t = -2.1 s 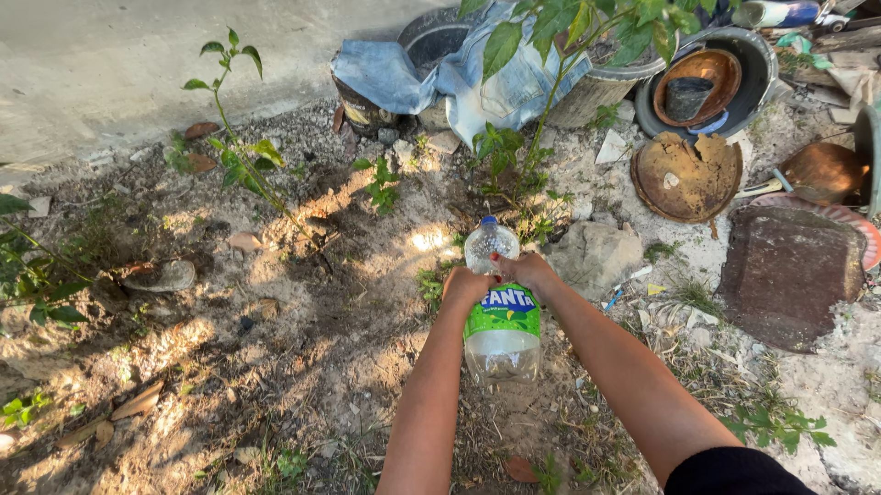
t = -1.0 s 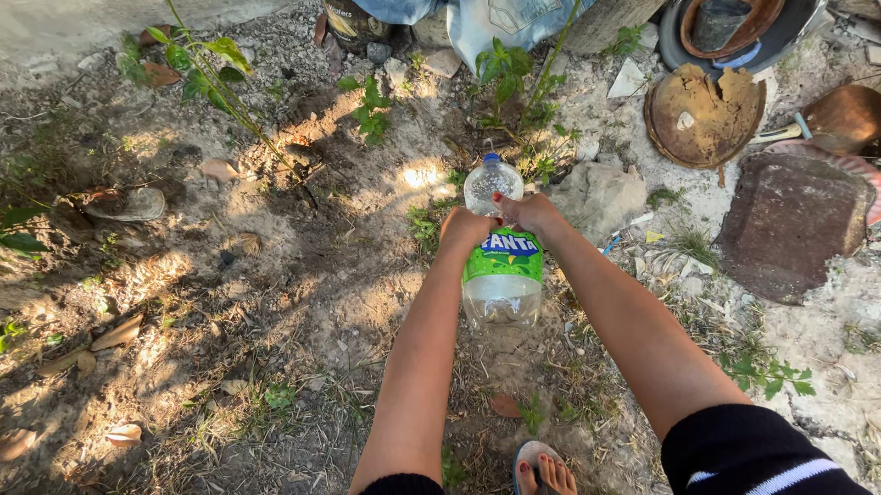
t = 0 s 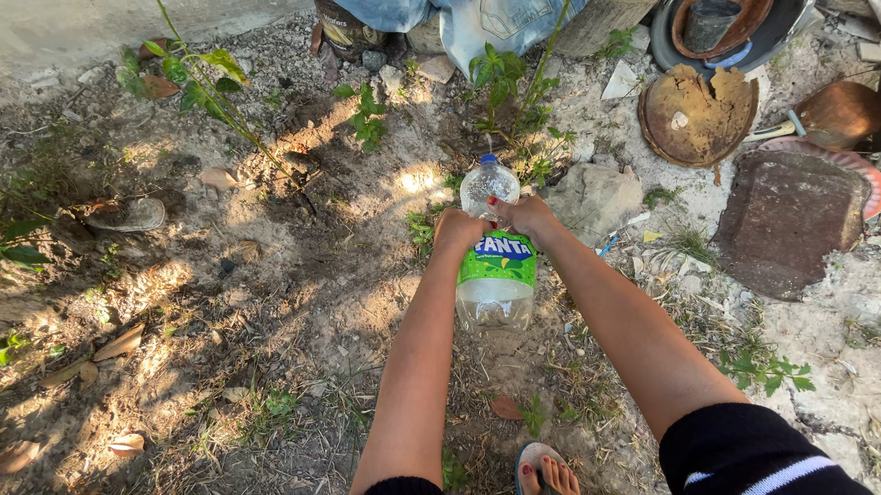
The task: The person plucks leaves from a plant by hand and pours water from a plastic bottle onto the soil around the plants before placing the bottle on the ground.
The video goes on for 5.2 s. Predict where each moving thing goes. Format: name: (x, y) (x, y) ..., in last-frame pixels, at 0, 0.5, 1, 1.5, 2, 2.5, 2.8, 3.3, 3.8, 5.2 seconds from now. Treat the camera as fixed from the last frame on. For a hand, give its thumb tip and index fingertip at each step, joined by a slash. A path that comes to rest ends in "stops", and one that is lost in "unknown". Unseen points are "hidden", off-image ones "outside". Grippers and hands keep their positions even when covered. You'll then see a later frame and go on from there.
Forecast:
clear plastic Fanta bottle with green label: (494, 250) (494, 251) (498, 249) (497, 250) (496, 251) (496, 251) (496, 252) (492, 251) (478, 267) (390, 284)
left hand: (492, 228)/(473, 233) (491, 228)/(474, 233) (496, 229)/(479, 235) (493, 227)/(470, 231) (491, 230)/(468, 229) (490, 229)/(465, 229) (490, 231)/(464, 229) (490, 228)/(463, 227) (478, 224)/(457, 245) (374, 263)/(367, 269)
right hand: (488, 200)/(506, 222) (489, 199)/(507, 223) (490, 200)/(509, 228) (489, 201)/(508, 223) (487, 203)/(504, 226) (485, 201)/(504, 225) (485, 201)/(503, 225) (488, 201)/(511, 229) (472, 212)/(475, 238) (356, 247)/(372, 257)

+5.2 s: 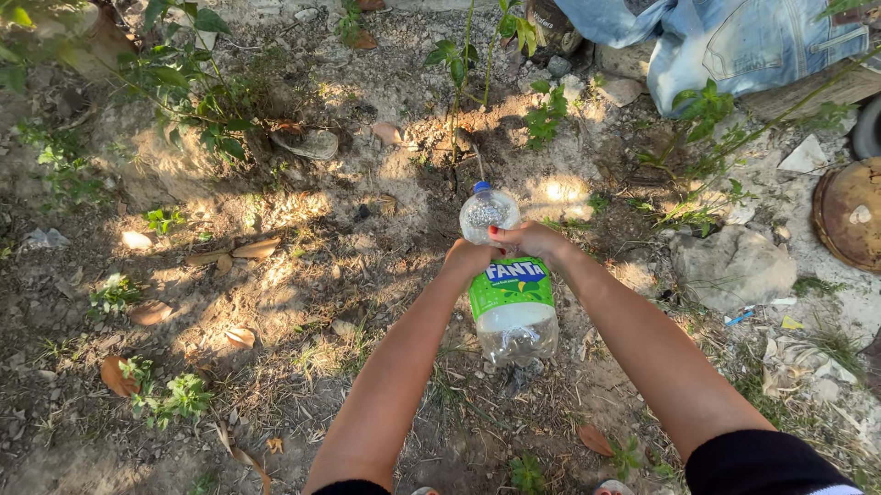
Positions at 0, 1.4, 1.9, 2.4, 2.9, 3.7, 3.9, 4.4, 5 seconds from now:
clear plastic Fanta bottle with green label: (507, 281) (499, 283) (498, 284) (499, 283) (489, 282) stops
left hand: (500, 256)/(488, 259) (495, 256)/(485, 266) (495, 257)/(485, 265) (495, 256)/(485, 266) (484, 256)/(474, 265) (478, 258)/(464, 264) stops
right hand: (490, 234)/(497, 249) (484, 237)/(494, 252) (483, 238)/(494, 252) (485, 239)/(494, 252) (475, 238)/(487, 252) (468, 238)/(479, 251) stops

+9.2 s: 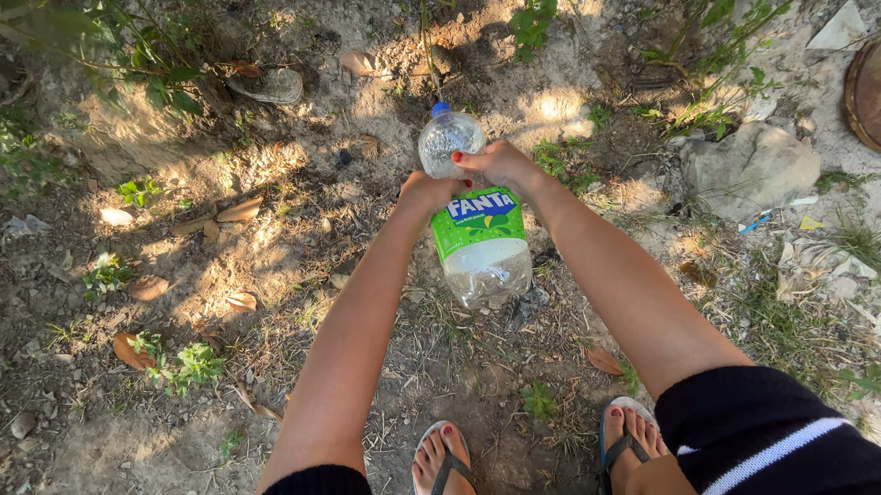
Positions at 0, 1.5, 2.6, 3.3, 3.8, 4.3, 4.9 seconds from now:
clear plastic Fanta bottle with green label: (475, 214) (474, 212) (481, 210) (591, 201) (620, 206) (611, 205) (609, 206)
left hand: (469, 187)/(445, 197) (470, 186)/(448, 195) (472, 186)/(452, 194) (596, 175)/(568, 170) (632, 177)/(598, 175) (622, 178)/(588, 176) (622, 180)/(592, 177)
right hand: (455, 158)/(470, 175) (456, 160)/(469, 173) (459, 156)/(470, 169) (600, 128)/(578, 157) (631, 138)/(623, 166) stops

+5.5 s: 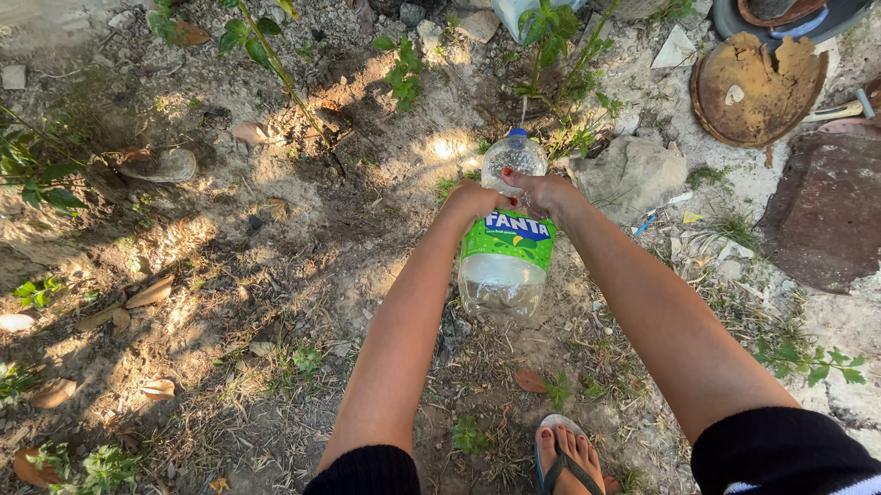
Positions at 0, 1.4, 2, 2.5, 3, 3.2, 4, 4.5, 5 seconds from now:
clear plastic Fanta bottle with green label: (508, 231) (509, 230) (513, 231) (500, 235) (430, 245) (405, 248) (339, 252) (239, 280) (199, 267)
left hand: (512, 207)/(487, 208) (513, 206)/(486, 205) (518, 210)/(493, 206) (504, 211)/(479, 215) (426, 205)/(404, 225) (394, 210)/(371, 231) (302, 222)/(301, 253) (180, 247)/(213, 255) (140, 257)/(172, 251)
right hand: (505, 172)/(515, 196) (508, 173)/(526, 196) (514, 175)/(525, 195) (498, 177)/(511, 201) (417, 184)/(420, 204) (384, 187)/(383, 210) (289, 207)/(312, 219) (187, 237)/(214, 245) (150, 242)/(187, 251)

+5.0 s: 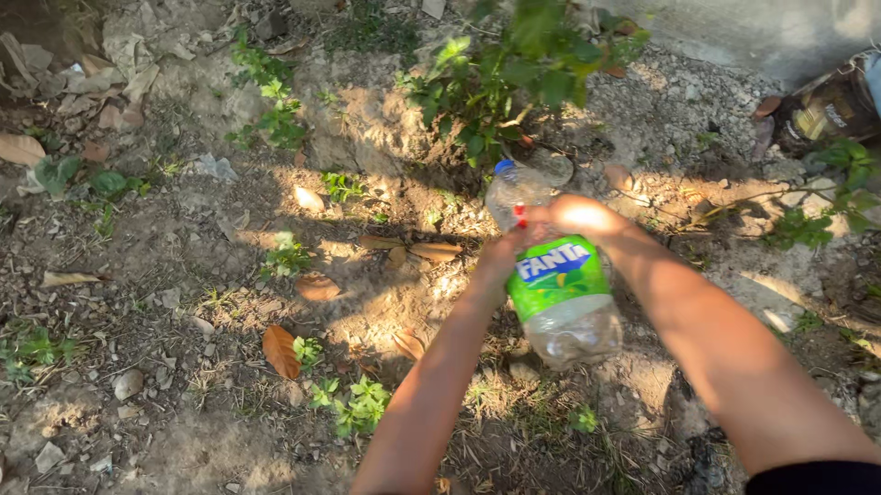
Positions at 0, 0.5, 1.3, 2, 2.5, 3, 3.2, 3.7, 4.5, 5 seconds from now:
clear plastic Fanta bottle with green label: (551, 265) (524, 251) (379, 194) (310, 72) (317, 62) (311, 59) (315, 51) (301, 53) (286, 49) (300, 54)
left hand: (522, 228)/(535, 235) (499, 204)/(490, 224) (412, 167)/(378, 148) (381, 67)/(374, 58) (411, 54)/(386, 44) (405, 47)/(381, 30) (407, 34)/(386, 5) (389, 25)/(372, 12) (380, 41)/outside (383, 34)/(371, 10)
right hand: (522, 214)/(535, 238) (498, 198)/(504, 222) (458, 179)/(444, 204) (544, 203)/(543, 200) (563, 185)/(565, 166) (567, 181)/(566, 164) (563, 183)/(566, 163) stops

